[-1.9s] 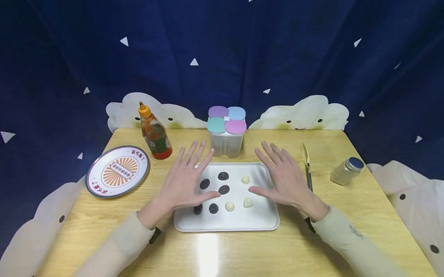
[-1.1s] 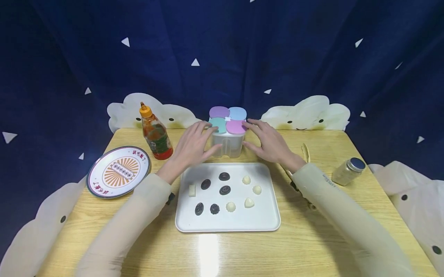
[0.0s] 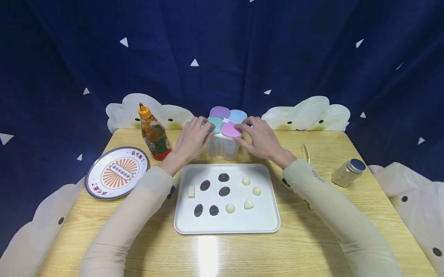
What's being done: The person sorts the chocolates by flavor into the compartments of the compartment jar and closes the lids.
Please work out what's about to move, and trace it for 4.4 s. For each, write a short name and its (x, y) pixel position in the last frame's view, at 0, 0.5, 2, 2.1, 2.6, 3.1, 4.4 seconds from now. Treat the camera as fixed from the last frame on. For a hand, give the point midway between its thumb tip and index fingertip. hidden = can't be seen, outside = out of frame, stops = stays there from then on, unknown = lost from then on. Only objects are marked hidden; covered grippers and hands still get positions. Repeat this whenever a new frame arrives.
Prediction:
left hand: (216, 129) (213, 128) (220, 127) (219, 127) (218, 121) stops
right hand: (237, 133) (233, 136) (232, 128) (232, 127) (234, 119) (236, 115) (303, 173)

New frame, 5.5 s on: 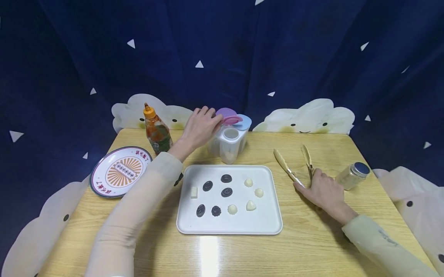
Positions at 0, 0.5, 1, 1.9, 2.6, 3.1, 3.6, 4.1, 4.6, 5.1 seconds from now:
metal tongs with yellow tips: (302, 175) (304, 171) (304, 165) (294, 183) (284, 187) (279, 185) (277, 183) (277, 175) (274, 153) (266, 138)
round white chocolate: (248, 182) (248, 182) (248, 182) (248, 182) (248, 182) (248, 182) (248, 179) (247, 168) (241, 144) (233, 131)
right hand: (307, 184) (309, 176) (311, 174) (305, 188) (295, 188) (291, 189) (289, 187) (290, 180) (289, 159) (279, 143)

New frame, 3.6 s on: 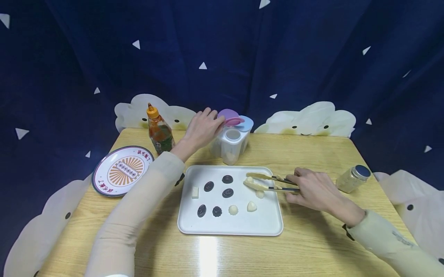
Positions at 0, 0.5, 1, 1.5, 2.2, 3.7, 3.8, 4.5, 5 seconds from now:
metal tongs with yellow tips: (278, 184) (278, 176) (276, 154) (268, 140) (271, 145) (296, 201) (295, 202) (293, 202) (291, 185)
round white chocolate: (249, 180) (248, 169) (243, 145) (235, 132) hidden hidden hidden hidden hidden
round swirled white chocolate: (260, 194) (260, 194) (260, 194) (260, 194) (260, 194) (260, 194) (260, 194) (259, 193) (256, 176)
right hand: (290, 189) (291, 181) (290, 161) (280, 145) (285, 149) (312, 207) (311, 208) (308, 206) (305, 189)

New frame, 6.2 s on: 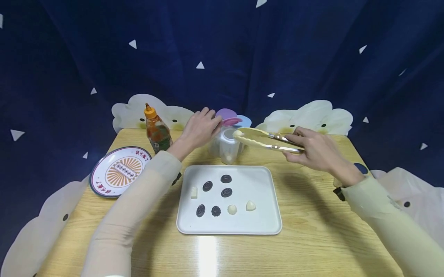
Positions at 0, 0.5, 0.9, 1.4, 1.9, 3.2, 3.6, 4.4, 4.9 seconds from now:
metal tongs with yellow tips: (273, 142) (267, 138) (267, 137) (280, 149) (291, 173) (287, 213) (287, 211) (284, 168) (276, 142)
heart-shaped white chocolate: (250, 206) (250, 206) (250, 206) (250, 206) (250, 206) (250, 206) (249, 204) (245, 158) (239, 133)
right hand: (287, 147) (279, 141) (280, 140) (293, 153) (307, 178) (302, 217) (301, 214) (298, 173) (290, 148)

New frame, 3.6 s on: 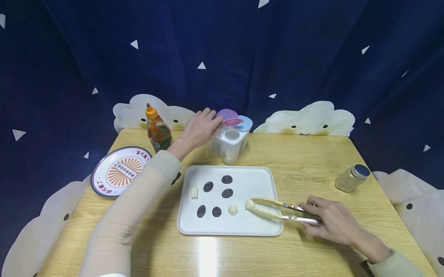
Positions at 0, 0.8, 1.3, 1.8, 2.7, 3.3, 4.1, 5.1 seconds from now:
metal tongs with yellow tips: (288, 212) (285, 169) (277, 143) (272, 138) (278, 176) (272, 205) (268, 212) (269, 208)
heart-shaped white chocolate: (250, 205) (246, 159) (240, 133) hidden hidden hidden hidden hidden
right hand: (302, 216) (299, 174) (292, 149) (285, 142) (292, 179) (287, 207) (281, 213) (285, 209)

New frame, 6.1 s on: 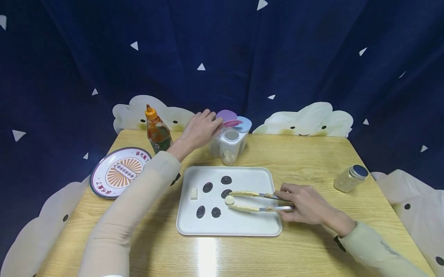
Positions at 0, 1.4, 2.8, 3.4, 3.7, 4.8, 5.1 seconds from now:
metal tongs with yellow tips: (265, 202) (267, 140) (274, 162) (258, 183) (244, 188) (225, 190) (230, 186)
domed white chocolate: (230, 200) (233, 133) hidden hidden hidden hidden hidden
right hand: (278, 205) (281, 145) (284, 165) (269, 184) (256, 189) (237, 189) (245, 187)

